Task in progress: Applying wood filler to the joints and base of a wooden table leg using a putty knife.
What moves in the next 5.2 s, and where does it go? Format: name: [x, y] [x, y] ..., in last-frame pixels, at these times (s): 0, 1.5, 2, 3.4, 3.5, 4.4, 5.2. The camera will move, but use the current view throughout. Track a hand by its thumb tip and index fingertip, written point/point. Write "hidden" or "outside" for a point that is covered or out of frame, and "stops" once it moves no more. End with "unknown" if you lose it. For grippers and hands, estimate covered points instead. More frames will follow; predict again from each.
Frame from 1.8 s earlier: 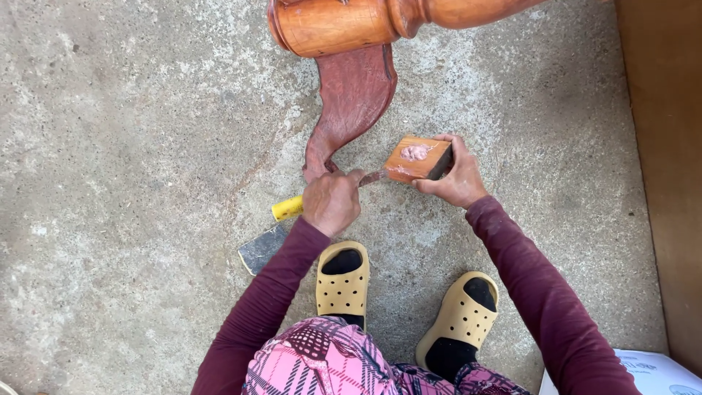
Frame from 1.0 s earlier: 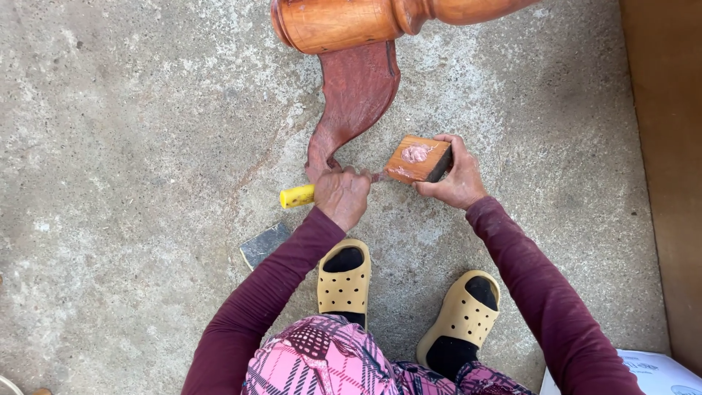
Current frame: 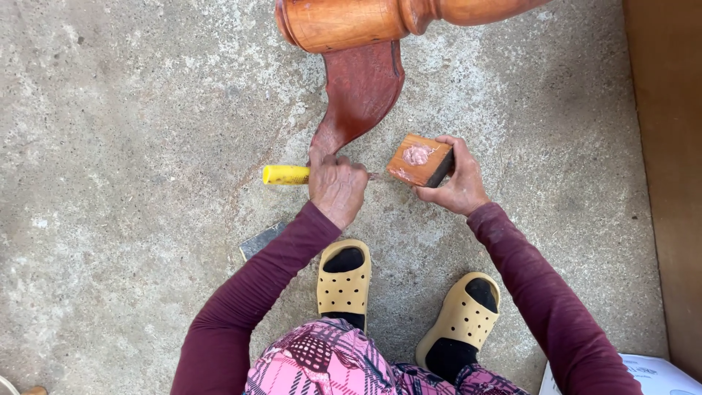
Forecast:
yellow-handled putty knife: [318, 176] [321, 143] [296, 145] [305, 93] [307, 93] [306, 78] [309, 87]
wooden block with pink filler: [420, 161] [430, 137] [434, 128] [427, 141] [427, 142] [424, 144] [424, 149]
left hand: [350, 180]/[352, 180] [365, 156]/[361, 162] [346, 139]/[344, 142] [326, 91]/[341, 61] [327, 90]/[343, 60] [322, 81]/[343, 50] [330, 88]/[348, 56]
right hand: [416, 189]/[437, 139] [420, 172]/[452, 106] [425, 164]/[458, 101] [422, 173]/[451, 116] [421, 172]/[451, 115] [420, 176]/[446, 119] [419, 178]/[445, 122]

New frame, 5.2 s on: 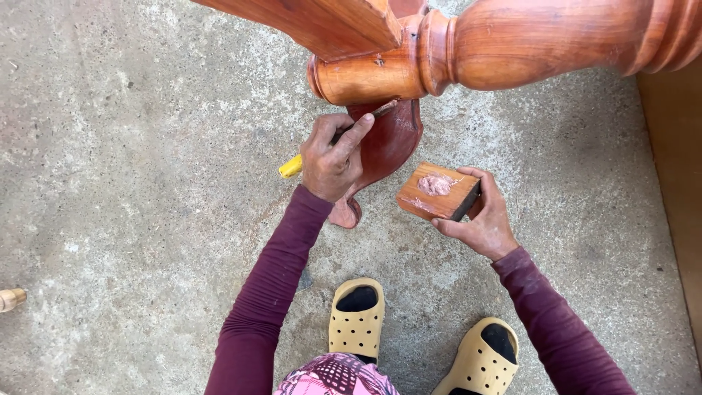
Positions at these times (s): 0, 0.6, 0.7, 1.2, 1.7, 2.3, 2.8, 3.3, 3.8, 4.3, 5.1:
yellow-handled putty knife: [333, 139] [329, 133] [326, 134] [332, 130] [317, 138] [319, 175] [337, 152] [335, 154] [329, 156] [317, 186] [276, 80]
wooden block with pink filler: [439, 194] [442, 191] [443, 191] [446, 191] [453, 187] [451, 180] [448, 183] [448, 182] [450, 181] [447, 180] [442, 186]
left hand: [352, 139]/[371, 115] [345, 132]/[366, 109] [342, 134]/[362, 110] [348, 127]/[371, 104] [335, 131]/[353, 112] [353, 164]/[364, 144] [363, 144]/[375, 112] [356, 144]/[367, 117] [349, 144]/[359, 118] [359, 172]/[369, 153] [337, 76]/[350, 61]
right hand: [434, 222]/[459, 170] [437, 221]/[463, 169] [438, 220]/[464, 168] [441, 220]/[466, 168] [448, 217]/[476, 164] [446, 213]/[476, 156] [442, 216]/[470, 160] [444, 215]/[473, 160] [445, 215]/[474, 159] [441, 217]/[471, 155] [438, 221]/[465, 162]

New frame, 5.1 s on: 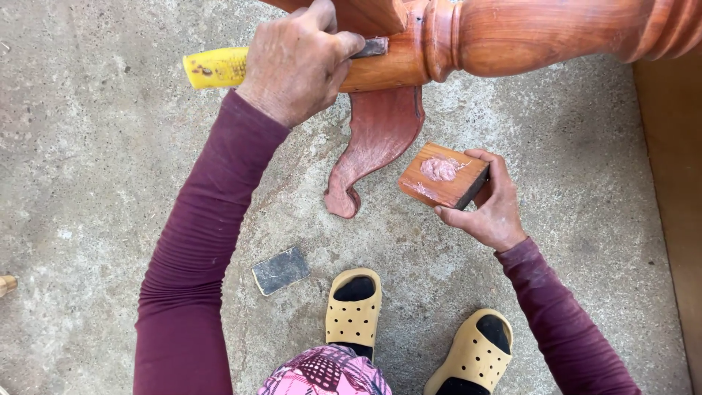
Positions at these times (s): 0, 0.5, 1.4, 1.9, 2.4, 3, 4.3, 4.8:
yellow-handled putty knife: [280, 60] [259, 65] [306, 185] [326, 187] [329, 187] [298, 169] [310, 134] [306, 124]
wooden block with pink filler: [443, 177] [442, 178] [439, 176] [435, 180] [435, 180] [426, 181] stops
left hand: [342, 59]/[355, 44] [325, 64]/[336, 53] [355, 194]/[361, 184] [371, 202]/[372, 199] [371, 203]/[372, 203] [324, 160]/[334, 142] [332, 123]/[343, 109] [327, 116]/[334, 97]
right hand: [438, 211]/[467, 153] [437, 212]/[465, 154] [430, 212]/[465, 150] [428, 214]/[457, 152] [425, 214]/[456, 150] [423, 213]/[453, 153] stops

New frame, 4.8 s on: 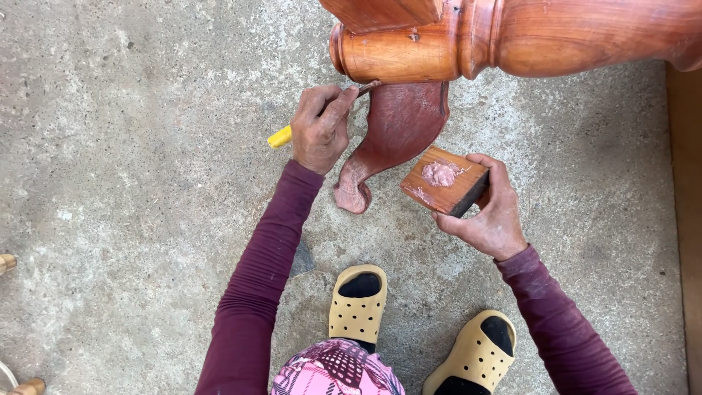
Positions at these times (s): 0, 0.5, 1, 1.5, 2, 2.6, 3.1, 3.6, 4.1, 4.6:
yellow-handled putty knife: [321, 114] [315, 109] [311, 108] [304, 119] [308, 126] [312, 119] [308, 111] [306, 115] [305, 120] [307, 134]
wooden block with pink filler: [444, 182] [444, 181] [444, 199] [434, 233] [441, 236] stops
left hand: [344, 107]/[354, 87] [339, 103]/[356, 80] [336, 100]/[350, 80] [329, 107]/[342, 86] [338, 109]/[346, 87] [340, 106]/[350, 87] [332, 107]/[350, 82] [332, 106]/[348, 84] [329, 108]/[344, 84] [336, 119]/[343, 96]
right hand: [435, 217]/[470, 156] [435, 216]/[468, 156] [436, 227]/[465, 175] [447, 261]/[457, 206] [499, 208]/[520, 157] [636, 87]/outside [654, 70]/[698, 0] [656, 68]/outside [659, 67]/[694, 0] [656, 69]/outside

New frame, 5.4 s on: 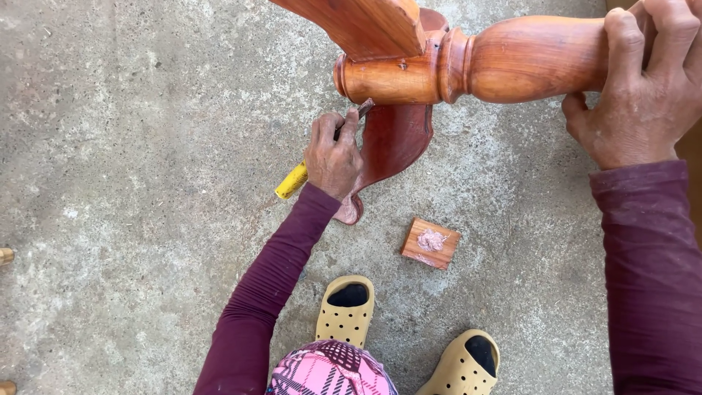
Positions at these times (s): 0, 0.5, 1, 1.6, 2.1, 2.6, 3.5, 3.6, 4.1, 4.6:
yellow-handled putty knife: [322, 149] [317, 151] [338, 134] [320, 137] [321, 133] [322, 131] [323, 123] [322, 121] [320, 120] [312, 120]
left hand: [347, 140]/[356, 110] [339, 131]/[343, 113] [348, 136]/[347, 112] [340, 141]/[359, 115] [342, 135]/[362, 114] [345, 132]/[363, 113] [347, 116]/[350, 105] [346, 113]/[348, 104] [343, 111]/[347, 103] [338, 113]/[343, 103]

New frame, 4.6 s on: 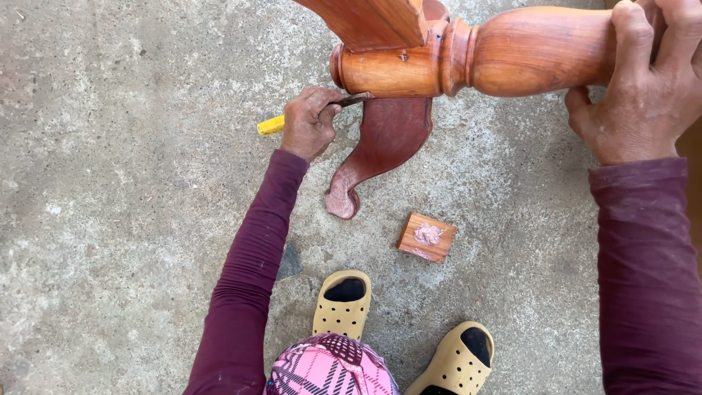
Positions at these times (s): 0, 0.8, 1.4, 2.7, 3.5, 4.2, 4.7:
yellow-handled putty knife: [310, 113] [335, 132] [326, 152] [325, 149] [320, 153] [329, 150] [290, 133]
left hand: [337, 107]/[342, 96] [339, 133]/[339, 124] [349, 131]/[352, 116] [347, 129]/[353, 112] [341, 128]/[344, 117] [350, 130]/[355, 115] [325, 110]/[324, 98]
right hand: [604, 92]/[625, 41] [591, 95]/[622, 43] stops

